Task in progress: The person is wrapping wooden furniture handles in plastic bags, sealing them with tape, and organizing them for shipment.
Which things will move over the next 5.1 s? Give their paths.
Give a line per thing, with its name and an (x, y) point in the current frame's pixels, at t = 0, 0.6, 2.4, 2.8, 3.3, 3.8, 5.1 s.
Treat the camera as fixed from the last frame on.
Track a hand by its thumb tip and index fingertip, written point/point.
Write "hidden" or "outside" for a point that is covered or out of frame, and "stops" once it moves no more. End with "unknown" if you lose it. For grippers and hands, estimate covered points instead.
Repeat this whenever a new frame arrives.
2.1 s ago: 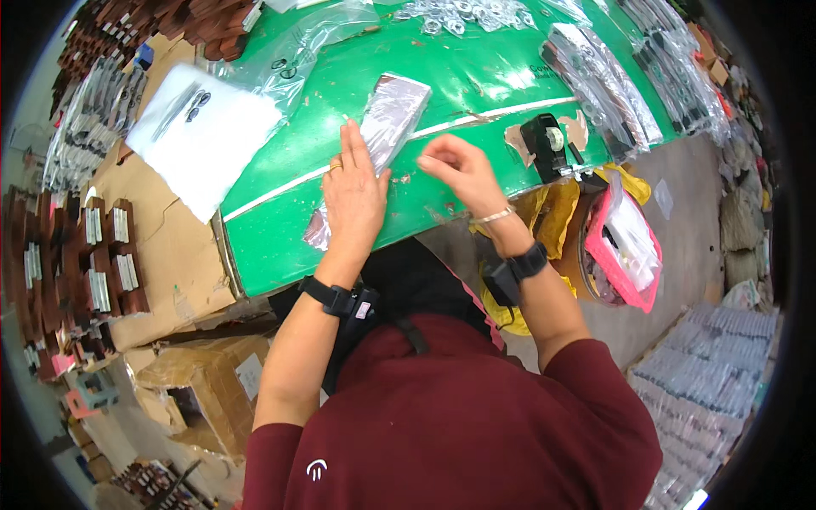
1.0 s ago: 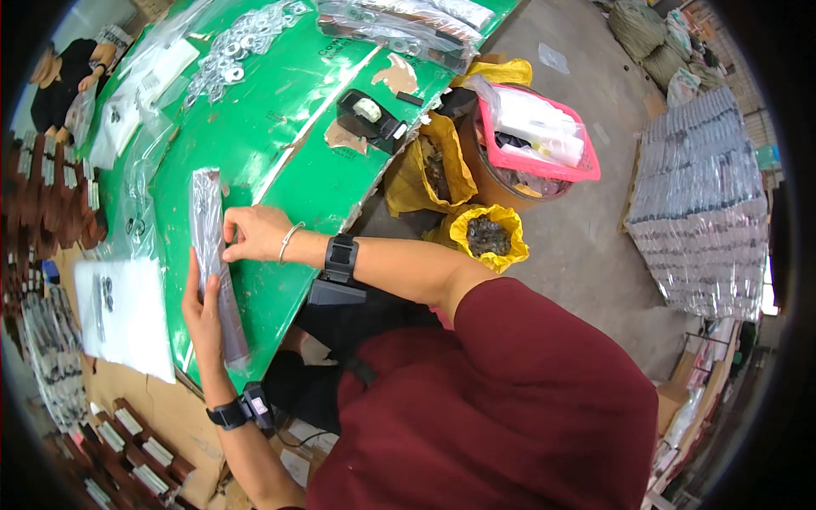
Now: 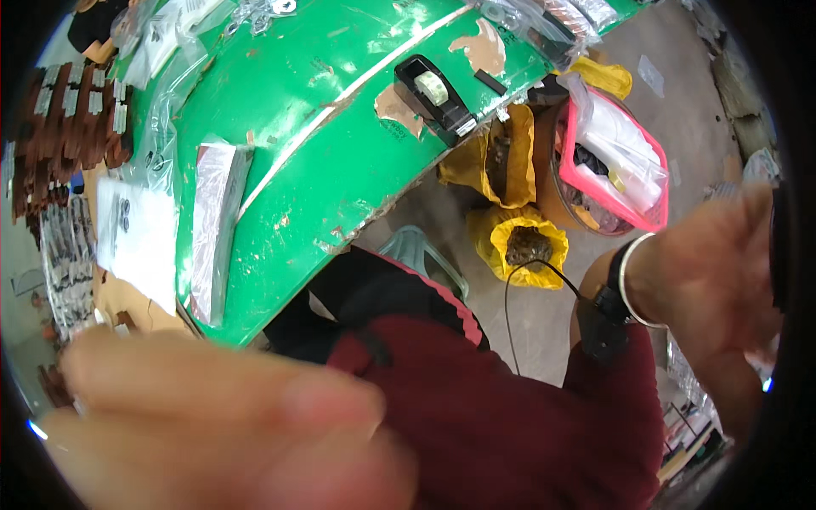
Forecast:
plastic-wrapped handle package: (216, 229) (216, 229) (216, 229) (216, 229) (225, 238) (192, 278) outside
thin-framed eyeglasses: hidden (441, 226) (630, 178) (629, 204) (629, 204) (629, 204) hidden
left hand: (144, 483)/(176, 475) (365, 224)/(385, 219) (250, 251)/(246, 219) (245, 290)/(182, 273) (250, 289)/(198, 270) (173, 337)/(174, 309) (344, 155)/(371, 147)

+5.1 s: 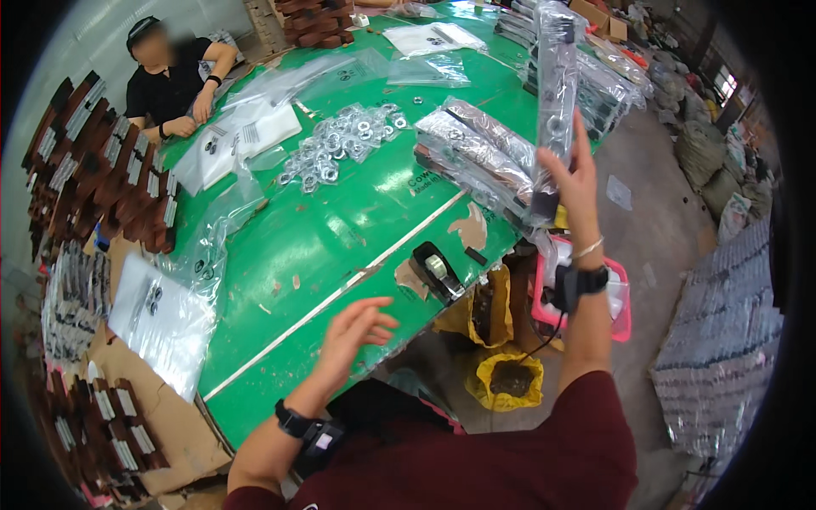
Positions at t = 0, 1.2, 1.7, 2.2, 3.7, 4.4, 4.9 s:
small translucent plastic sheet: hidden hidden hidden hidden (221, 437) (284, 368) (269, 363)
left hand: (373, 307)/(390, 302) (364, 336)/(363, 328) (241, 405)/(236, 392) outside (154, 405)/(148, 383) (296, 396)/(258, 356) (291, 401)/(247, 360)

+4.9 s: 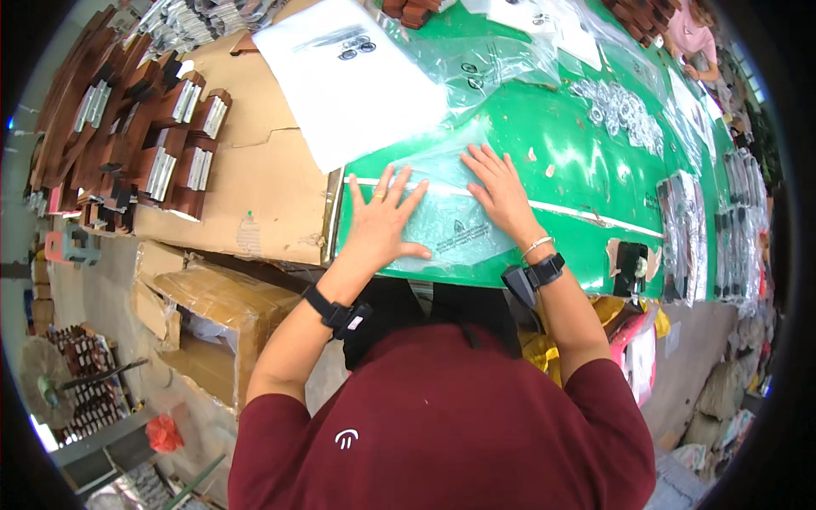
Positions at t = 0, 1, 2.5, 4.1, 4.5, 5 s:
small translucent plastic sheet: (440, 204) (441, 206) (440, 168) (440, 168) (440, 168) (463, 178)
brown wooden handle: hidden (68, 85) (468, 199) (446, 221) (439, 225) (461, 228)
brown wooden handle: hidden (64, 79) (481, 177) (473, 203) (454, 209) (533, 152)
left hand: (423, 253)/(425, 184) (87, 27)/(109, 40) (396, 195)/(395, 162) (434, 183)/(438, 164) (314, 133)/(316, 127) (458, 164)/(445, 141)
right hand: (472, 188)/(463, 157) (477, 181)/(476, 160) (534, 217)/(540, 167) (513, 262)/(517, 204) (468, 248)/(473, 198) (533, 214)/(558, 172)

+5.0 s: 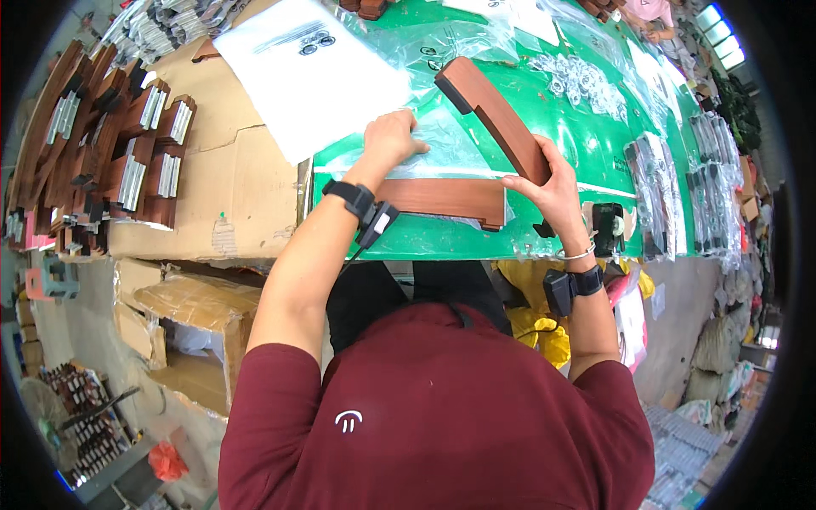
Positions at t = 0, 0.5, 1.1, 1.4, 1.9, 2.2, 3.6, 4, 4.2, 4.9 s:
small translucent plastic sheet: (431, 153) (422, 203) (461, 222) stops
brown wooden handle: (497, 121) (427, 128) (429, 190) (440, 193) stops
large clear plastic bag: (440, 48) (440, 48) (440, 48) (440, 48) (440, 48) (412, 74) (397, 109) (431, 99) (405, 107) (362, 111)
left hand: (424, 144)/(410, 123) (415, 237)/(425, 228) (320, 106)/(319, 91) (345, 113)/(335, 107) (339, 109)/(333, 111) (339, 109)/(319, 96) (289, 67)/(286, 55) (383, 79)/(361, 67) (351, 79)/(330, 62) (290, 124)/(288, 86)
right hand: (504, 180)/(524, 138) (469, 182)/(477, 115) (450, 217)/(442, 173) (451, 208)/(449, 154) (425, 96)/(412, 50) (472, 59)/(472, 51) (500, 93)/(503, 79) (361, 129)/(361, 120) (383, 85)/(383, 85) (423, 83)/(417, 73)

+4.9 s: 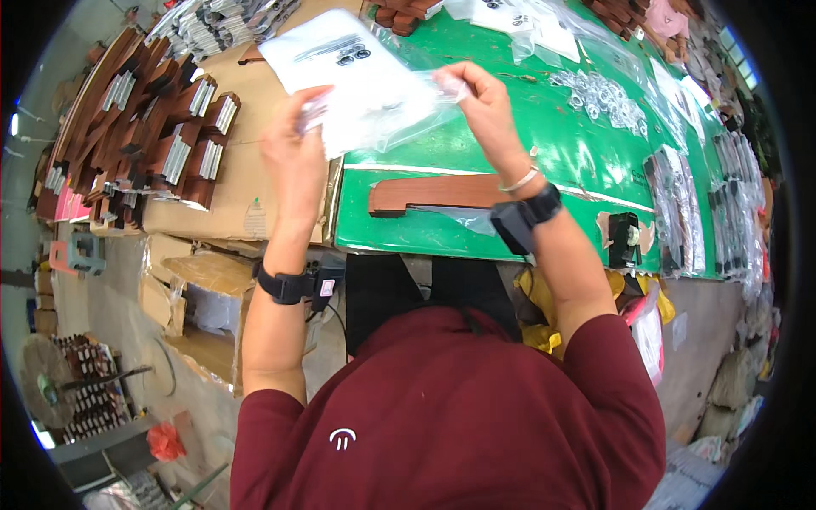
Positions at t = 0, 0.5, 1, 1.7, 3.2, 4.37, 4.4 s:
small translucent plastic sheet: (469, 219) (477, 222) (434, 204) (443, 259) hidden hidden hidden
brown wooden handle: (453, 200) (451, 202) (453, 210) (447, 233) (442, 133) (421, 153) (421, 153)
brown wooden handle: (453, 191) (451, 192) (450, 226) (457, 227) (453, 127) (427, 144) (427, 144)
large clear plastic bag: (383, 112) (299, 169) (303, 168) (345, 137) (444, 113) (427, 153) (425, 153)
left hand: (320, 121)/(319, 88) (345, 203)/(337, 178) (341, 197)/(330, 160) (406, 173)/(401, 139) (464, 192)/(451, 163) (442, 175)/(451, 179) (442, 174)/(453, 178)
right hand: (438, 91)/(434, 83) (485, 210)/(485, 176) (485, 245)/(479, 192) (459, 243)/(459, 215) (459, 199)/(476, 152) (496, 193)/(503, 171) (495, 193)/(501, 172)

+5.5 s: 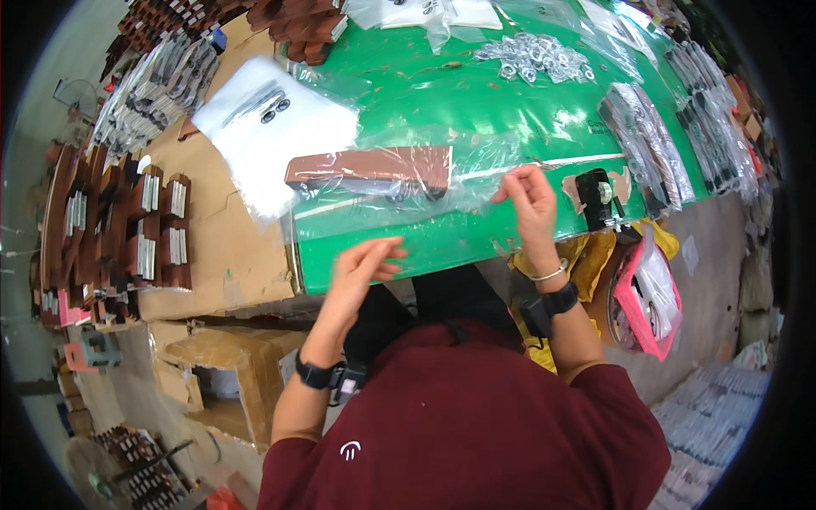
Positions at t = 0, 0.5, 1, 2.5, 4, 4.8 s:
brown wooden handle: (370, 178) (370, 178) (387, 202) (392, 200) (364, 175) (381, 189)
brown wooden handle: (370, 164) (370, 164) (384, 188) (388, 185) (354, 153) (379, 174)
large clear plastic bag: (398, 185) (393, 181) (430, 178) (403, 229) (395, 187) (425, 203)
left hand: (383, 242)/(384, 225) (303, 221)/(309, 193) (276, 185)/(286, 172) (422, 262)/(439, 244) (423, 244)/(417, 204) (385, 205)/(392, 136)
right hand: (497, 188)/(499, 173) (498, 187)/(496, 181) (564, 59)/(560, 69) (465, 206)/(451, 145) (443, 83)/(429, 66) (493, 151)/(484, 137)

